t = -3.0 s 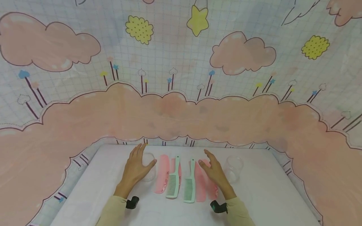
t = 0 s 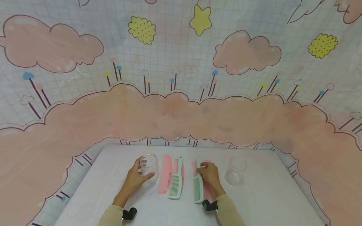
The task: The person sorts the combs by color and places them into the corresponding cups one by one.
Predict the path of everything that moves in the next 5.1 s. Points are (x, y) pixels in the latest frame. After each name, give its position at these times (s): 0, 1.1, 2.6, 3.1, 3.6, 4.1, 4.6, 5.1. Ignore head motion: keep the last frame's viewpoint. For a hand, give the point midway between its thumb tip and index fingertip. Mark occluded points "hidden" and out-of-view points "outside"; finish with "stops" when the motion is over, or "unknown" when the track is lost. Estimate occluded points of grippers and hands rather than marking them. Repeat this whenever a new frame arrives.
mint green comb with handle: (198, 181) (199, 169) (188, 156) (179, 151) (167, 145) (159, 144) (155, 149) (154, 153)
right hand: (195, 167) (197, 156) (188, 145) (178, 142) (169, 138) (160, 138) (154, 143) (152, 148)

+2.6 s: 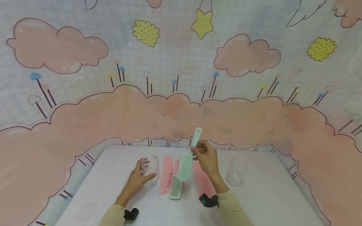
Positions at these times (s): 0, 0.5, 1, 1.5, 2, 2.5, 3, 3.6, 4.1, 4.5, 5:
mint green comb with handle: (189, 156) (180, 151) (169, 145) (161, 144) (156, 149) (155, 153) (155, 156) stops
right hand: (189, 145) (179, 142) (170, 138) (162, 138) (156, 143) (154, 148) (153, 152) (154, 154) (157, 152) (161, 151) (170, 155)

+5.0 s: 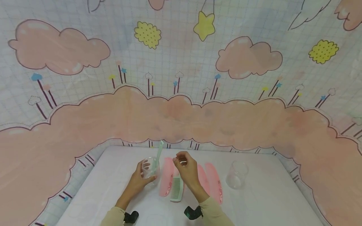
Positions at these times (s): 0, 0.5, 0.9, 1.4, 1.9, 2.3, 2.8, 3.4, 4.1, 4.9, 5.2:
mint green comb with handle: (178, 181) (178, 181) (178, 181) (178, 181) (178, 181) (179, 180) (185, 182) (186, 181) (190, 177) (193, 170) (193, 168)
right hand: (171, 157) (180, 161) (182, 164) (180, 167) (178, 168) (178, 169) (181, 169) (182, 168) (185, 163) (189, 155) (188, 154)

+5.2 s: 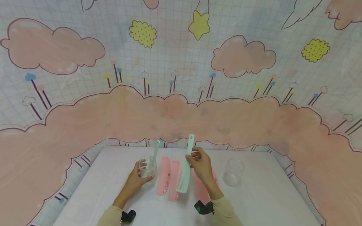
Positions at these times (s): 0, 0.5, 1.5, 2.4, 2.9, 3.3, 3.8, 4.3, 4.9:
mint green comb with handle: (187, 164) (182, 162) (168, 152) (160, 148) (156, 150) (154, 154) (153, 157) stops
right hand: (184, 152) (180, 150) (167, 145) (159, 142) (155, 145) (152, 148) (150, 153) (150, 156) (152, 156)

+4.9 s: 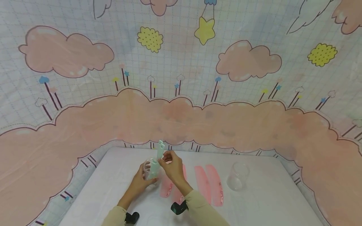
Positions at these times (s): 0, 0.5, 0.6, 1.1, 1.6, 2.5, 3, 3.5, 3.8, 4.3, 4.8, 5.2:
left hand: (149, 169) (149, 169) (150, 169) (150, 169) (150, 169) (149, 170) (150, 170) (150, 169) (150, 170) (148, 171) (141, 167) (137, 163)
right hand: (157, 157) (166, 155) (169, 155) (188, 154) (207, 155) (237, 161) (240, 165) (236, 168) (234, 169) stops

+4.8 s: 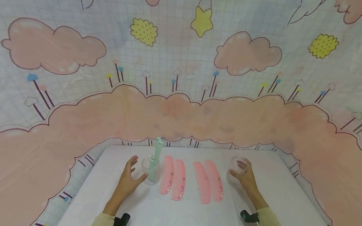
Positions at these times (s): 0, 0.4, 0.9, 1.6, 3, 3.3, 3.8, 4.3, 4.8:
pink comb with flower print: (179, 180) (179, 180) (179, 180) (179, 180) (179, 180) (182, 178) (185, 180) (187, 180) (190, 175)
left hand: (139, 165) (135, 161) (151, 164) (174, 172) (180, 174) (183, 178) (185, 178) (186, 180) (183, 178)

